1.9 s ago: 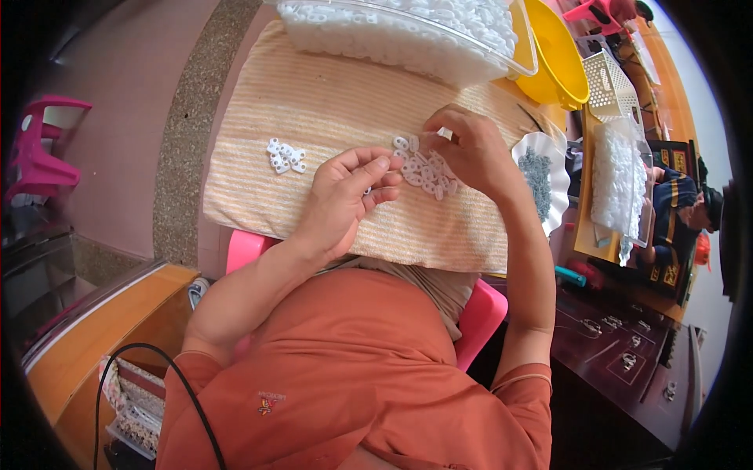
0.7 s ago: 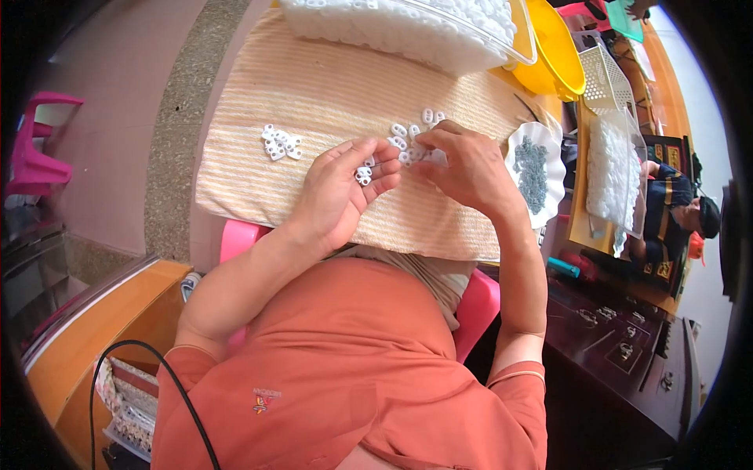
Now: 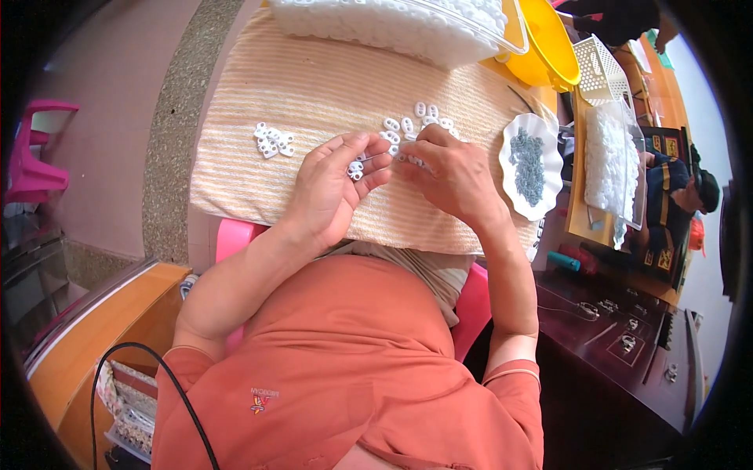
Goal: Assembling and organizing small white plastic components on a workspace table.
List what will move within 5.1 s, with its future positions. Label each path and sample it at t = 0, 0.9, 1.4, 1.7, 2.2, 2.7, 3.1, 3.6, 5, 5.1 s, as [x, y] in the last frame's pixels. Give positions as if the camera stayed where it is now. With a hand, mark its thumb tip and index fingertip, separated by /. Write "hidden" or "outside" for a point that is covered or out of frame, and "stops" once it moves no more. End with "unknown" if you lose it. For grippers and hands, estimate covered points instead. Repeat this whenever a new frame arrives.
bunch of small white plastic pieces: [353, 166] [344, 161] [339, 159] [341, 160] [345, 162] [347, 164] stops
right hand: [411, 168]/[409, 152] [427, 141]/[426, 127] [399, 146]/[386, 134] [426, 145]/[426, 128] [436, 169]/[437, 152] [438, 157]/[436, 145] [423, 140]/[423, 127] [431, 135]/[431, 124] [425, 150]/[428, 141] [422, 149]/[427, 143]

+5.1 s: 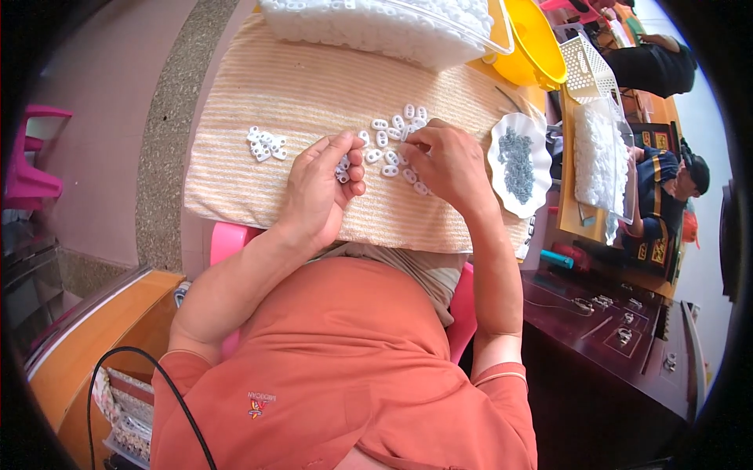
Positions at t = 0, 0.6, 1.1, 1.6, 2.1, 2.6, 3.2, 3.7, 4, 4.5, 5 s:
bunch of small white plastic pieces: [342, 169] [357, 172] [355, 173] [362, 179] stops
left hand: [345, 134]/[358, 144] [358, 137]/[376, 147] [358, 140]/[375, 150] [362, 145]/[381, 152] [364, 147]/[378, 155] [369, 151]/[380, 159] [369, 152]/[381, 158] [371, 152]/[381, 159] [370, 152]/[380, 159] [368, 149]/[381, 156] [362, 147]/[378, 157]
right hand: [412, 150]/[416, 144] [405, 145]/[405, 142] [420, 161]/[422, 148] [412, 158]/[411, 144] [440, 171]/[439, 157] [436, 168]/[436, 160] [427, 159]/[429, 151] [425, 143]/[420, 130] [431, 144]/[422, 130] [427, 137]/[421, 124] [455, 140]/[456, 129]

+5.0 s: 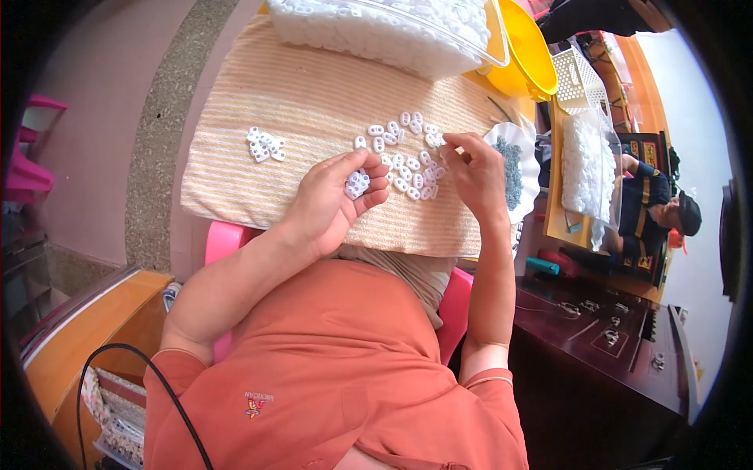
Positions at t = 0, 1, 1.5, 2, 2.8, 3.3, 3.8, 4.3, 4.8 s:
right hand: [448, 148]/[449, 137] [448, 177]/[444, 164] [437, 178]/[434, 165] [430, 178]/[438, 172] [425, 184]/[426, 168] [421, 185]/[426, 178] [431, 173]/[434, 170] [398, 185]/[402, 171] [403, 183]/[431, 140]

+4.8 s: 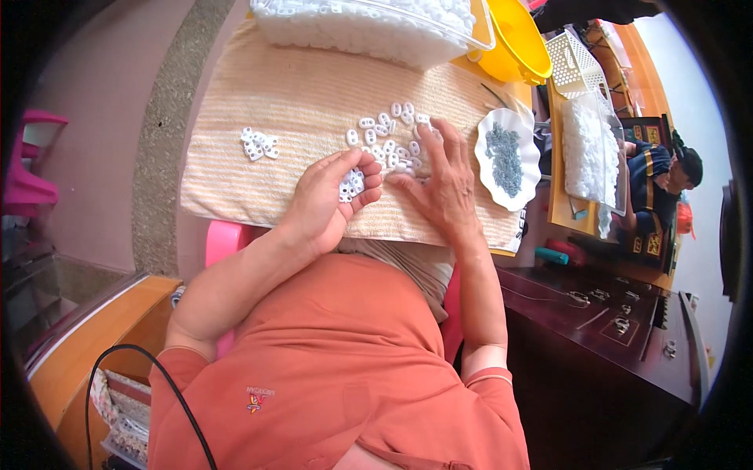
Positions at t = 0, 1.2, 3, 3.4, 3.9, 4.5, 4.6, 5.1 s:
bunch of small white plastic pieces: [351, 184] [357, 194] [356, 195] [346, 184] [313, 159] [271, 129] [274, 146] [274, 146]
pile of white oval plastic pieces: [394, 139] [392, 134] [408, 136] stops
left hand: [353, 150]/[367, 161] [361, 159]/[375, 171] [358, 162]/[368, 172] [345, 149]/[356, 157] [254, 89]/[268, 98] [293, 100]/[285, 102] [322, 121]/[307, 113] [385, 152]/[377, 146]
right hand: [398, 174]/[424, 129] [399, 144]/[415, 115] [397, 160]/[396, 138] [403, 153]/[405, 131] [404, 158]/[413, 129] [404, 158]/[418, 128] [407, 159]/[421, 128] [461, 26]/[469, 8]

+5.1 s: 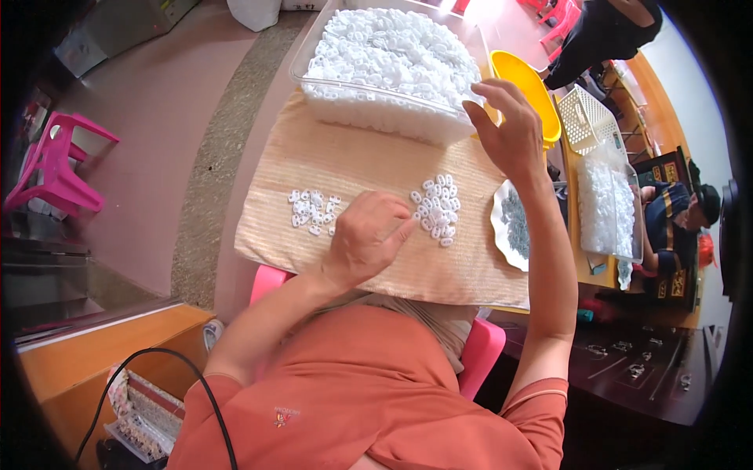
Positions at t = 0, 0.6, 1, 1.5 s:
handful of white plastic pieces: hidden [401, 69] [404, 75] [426, 61]
right hand: [471, 108]/[477, 90] [407, 91]/[386, 45] [400, 86]/[397, 67] [409, 62]/[414, 56]

